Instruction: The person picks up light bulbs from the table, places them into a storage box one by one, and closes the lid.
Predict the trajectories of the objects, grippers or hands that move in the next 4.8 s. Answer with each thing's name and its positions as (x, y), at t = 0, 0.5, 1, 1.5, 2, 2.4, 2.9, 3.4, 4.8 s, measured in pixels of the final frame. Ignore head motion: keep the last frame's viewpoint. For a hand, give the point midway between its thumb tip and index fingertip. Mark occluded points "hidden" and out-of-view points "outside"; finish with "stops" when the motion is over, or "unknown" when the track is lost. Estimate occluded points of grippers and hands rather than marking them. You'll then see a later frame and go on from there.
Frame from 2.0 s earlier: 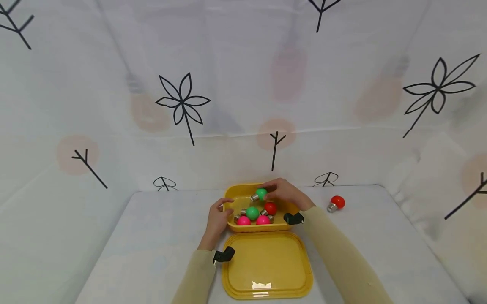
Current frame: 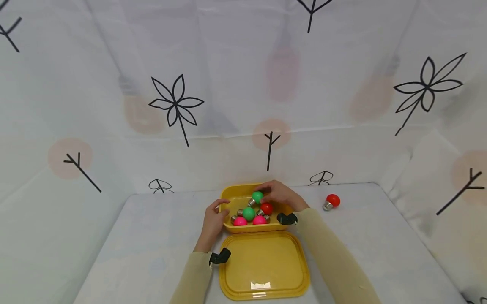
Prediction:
right hand: (263, 198) (264, 198) (264, 197) (264, 192) (268, 190) (273, 190) (279, 190) (287, 191) (319, 194)

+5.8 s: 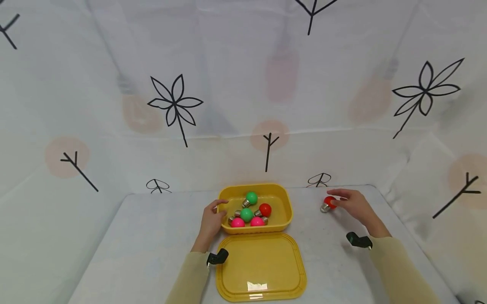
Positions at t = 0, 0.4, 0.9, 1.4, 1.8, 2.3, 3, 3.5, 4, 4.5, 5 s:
red light bulb: (330, 203) (329, 203) (330, 205) (331, 205) (330, 205) (330, 205) (328, 204) (325, 202) (322, 201) (318, 200) (315, 200)
right hand: (338, 198) (337, 201) (336, 206) (338, 206) (339, 207) (338, 208) (336, 205) (333, 203) (330, 202) (326, 201) (323, 201)

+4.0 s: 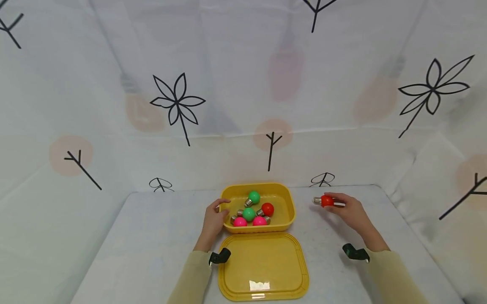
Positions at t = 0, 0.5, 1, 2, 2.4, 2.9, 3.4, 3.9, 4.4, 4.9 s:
red light bulb: (326, 201) (321, 200) (318, 200) (304, 198) (297, 195) (292, 198) (286, 199) (283, 199) (280, 195) (275, 193)
right hand: (333, 202) (329, 201) (326, 201) (312, 199) (304, 196) (299, 198) (292, 200) (290, 200) (286, 196) (281, 193)

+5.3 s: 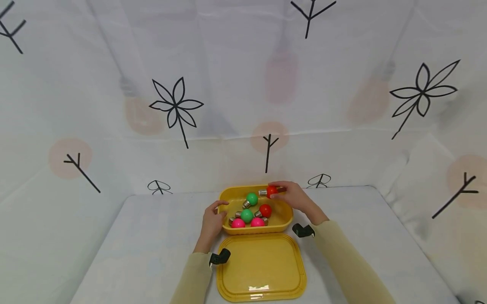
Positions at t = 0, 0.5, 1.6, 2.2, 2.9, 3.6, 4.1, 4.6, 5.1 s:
red light bulb: (270, 192) (268, 194) (263, 191) (262, 195) (264, 198) (263, 198) (263, 199) stops
right hand: (277, 192) (274, 193) (269, 191) (270, 195) (270, 198) stops

